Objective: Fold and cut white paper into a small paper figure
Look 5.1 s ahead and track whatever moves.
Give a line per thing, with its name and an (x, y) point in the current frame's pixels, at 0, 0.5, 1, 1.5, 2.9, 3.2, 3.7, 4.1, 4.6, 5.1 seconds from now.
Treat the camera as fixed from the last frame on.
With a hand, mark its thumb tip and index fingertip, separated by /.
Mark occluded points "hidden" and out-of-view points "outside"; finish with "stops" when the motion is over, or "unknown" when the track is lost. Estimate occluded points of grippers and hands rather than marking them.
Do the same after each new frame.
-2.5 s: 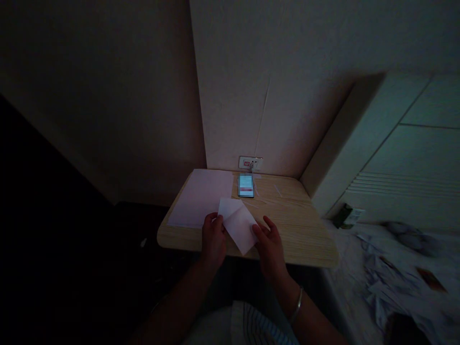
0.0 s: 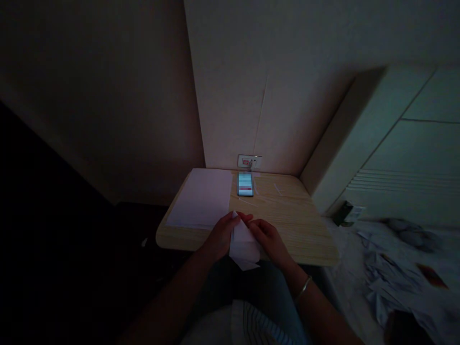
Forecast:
folded white paper: (244, 244) (253, 241) (252, 247) (253, 250) (254, 257) (250, 251) (248, 246) (246, 246) (244, 246) (245, 253)
left hand: (243, 217)/(245, 218) (254, 235)/(255, 232) (252, 232)/(254, 239) (250, 235)/(250, 242) (253, 238)/(249, 250) (249, 234)/(245, 245) (247, 228)/(245, 239) (244, 226)/(240, 237) (243, 227)/(242, 237) (245, 233)/(245, 231)
right hand: (250, 225)/(247, 231) (254, 222)/(252, 225) (253, 224)/(252, 226) (255, 222)/(254, 228) (263, 215)/(261, 219) (262, 213)/(258, 218) (253, 224)/(255, 234) (252, 232)/(257, 244) (253, 237)/(255, 244) (257, 235)/(258, 236)

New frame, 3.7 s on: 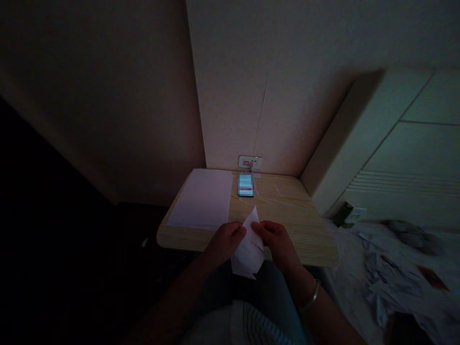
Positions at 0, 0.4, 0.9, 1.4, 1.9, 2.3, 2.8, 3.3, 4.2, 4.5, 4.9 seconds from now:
left hand: (247, 229)/(245, 239) (244, 226)/(240, 238) (243, 227)/(243, 237) (246, 233)/(245, 231) (246, 230)/(246, 228) (247, 231)/(246, 228) (247, 231)/(249, 232) (243, 226)/(244, 229) (247, 226)/(248, 230) (248, 235)/(247, 228) (242, 233)/(242, 222)
right hand: (253, 224)/(255, 235) (252, 232)/(257, 244) (253, 237)/(255, 244) (257, 235)/(259, 237) (258, 233)/(258, 236) (255, 226)/(253, 229) (255, 228)/(253, 232) (254, 229)/(257, 233) (251, 234)/(256, 236) (254, 232)/(258, 234) (254, 231)/(252, 222)

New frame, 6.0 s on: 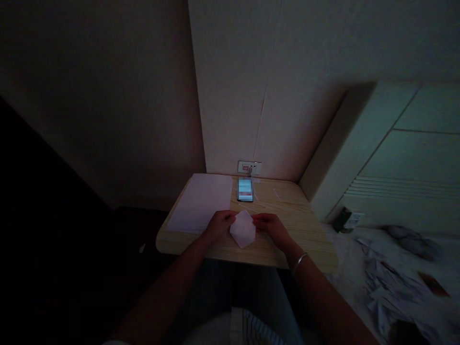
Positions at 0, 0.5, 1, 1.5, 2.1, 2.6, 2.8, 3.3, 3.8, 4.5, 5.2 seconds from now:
folded white paper: (243, 229) (245, 220) (243, 225) (241, 223) (246, 222) (245, 217) (244, 219) (246, 232) (243, 234) (245, 231) (245, 237)
left hand: (237, 218)/(241, 217) (244, 227)/(241, 217) (241, 225)/(238, 221) (243, 228)/(240, 220) (241, 223)/(237, 221) (238, 219)/(236, 216) (236, 220)/(237, 217) (241, 223)/(240, 221) (237, 219)/(238, 221) (237, 217)/(239, 222) (244, 220)/(244, 230)
right hand: (253, 222)/(250, 220) (257, 216)/(255, 211) (257, 222)/(253, 221) (257, 228)/(251, 223) (252, 226)/(251, 227) (247, 233)/(247, 223) (251, 230)/(254, 213) (253, 224)/(251, 221) (250, 225)/(250, 226) (251, 222)/(252, 225) (249, 229)/(252, 236)

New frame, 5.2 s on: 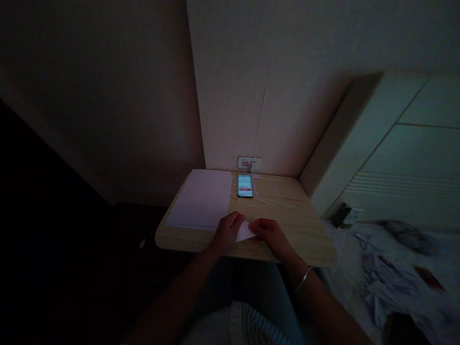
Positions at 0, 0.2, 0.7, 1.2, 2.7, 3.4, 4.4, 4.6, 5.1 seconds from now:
folded white paper: (245, 232) (244, 225) (243, 219) (243, 219) (249, 221) (244, 221) stops
left hand: (244, 216)/(244, 225) (239, 212)/(247, 214) (238, 217)/(244, 212) (233, 212)/(238, 208) (235, 221)/(234, 205) (232, 216)/(234, 205) (235, 214)/(237, 204) (235, 214)/(237, 204) (227, 211)/(226, 200)
right hand: (249, 224)/(252, 231) (254, 221)/(254, 227) (255, 222)/(254, 212) (245, 231)/(249, 215) (264, 223)/(268, 211) (262, 236)/(254, 216) (256, 234)/(250, 222) (255, 235)/(252, 231) (258, 244)/(249, 242)

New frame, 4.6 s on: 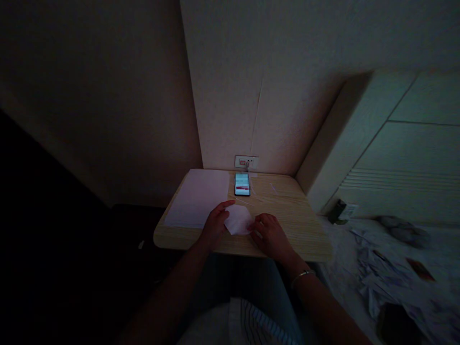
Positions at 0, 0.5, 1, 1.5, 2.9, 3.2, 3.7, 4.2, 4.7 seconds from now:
folded white paper: (239, 219) (238, 219) (240, 219) (237, 216) (249, 219) (249, 213) (250, 214) (250, 209) (258, 211)
left hand: (232, 212)/(234, 202) (224, 209)/(223, 199) (231, 213)/(232, 208) (231, 215)/(231, 208) (237, 218)/(232, 221) (235, 216)/(231, 219) (237, 220)/(230, 224) (235, 216)/(228, 214) (244, 225)/(240, 224)
right hand: (252, 232)/(249, 229) (255, 241)/(246, 239) (255, 242)/(243, 234) (255, 233)/(247, 228) (262, 214)/(260, 221) (258, 220)/(259, 221) (261, 217)/(259, 217) (263, 213)/(268, 208) (253, 219)/(258, 213)

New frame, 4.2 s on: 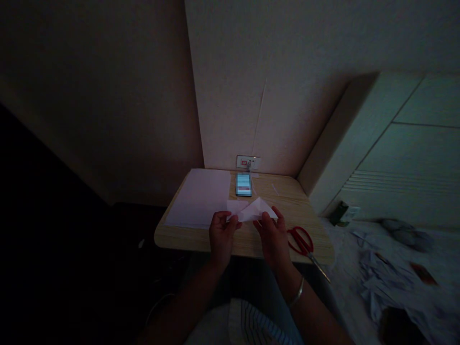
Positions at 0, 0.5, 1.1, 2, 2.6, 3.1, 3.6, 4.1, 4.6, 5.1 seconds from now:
folded white paper: (252, 210) (260, 212) (258, 209) (239, 211) (239, 211) (240, 210) (237, 207) (238, 207) (257, 219) (255, 220)
left hand: (237, 216)/(230, 215) (246, 225)/(242, 225) (251, 228)/(241, 211) (234, 209)/(229, 214) (235, 212)/(230, 211) (242, 215)/(234, 215) (240, 212)/(239, 212) (239, 212)/(242, 216) (251, 229)/(251, 234) (246, 223)/(248, 228)
right hand: (266, 214)/(271, 209) (255, 220)/(260, 214) (259, 216)/(262, 209) (248, 226)/(247, 223) (249, 227)/(251, 219) (249, 227)/(250, 220) (244, 230)/(245, 229) (245, 230)/(245, 237) (254, 228)/(252, 222) (259, 224)/(256, 222)

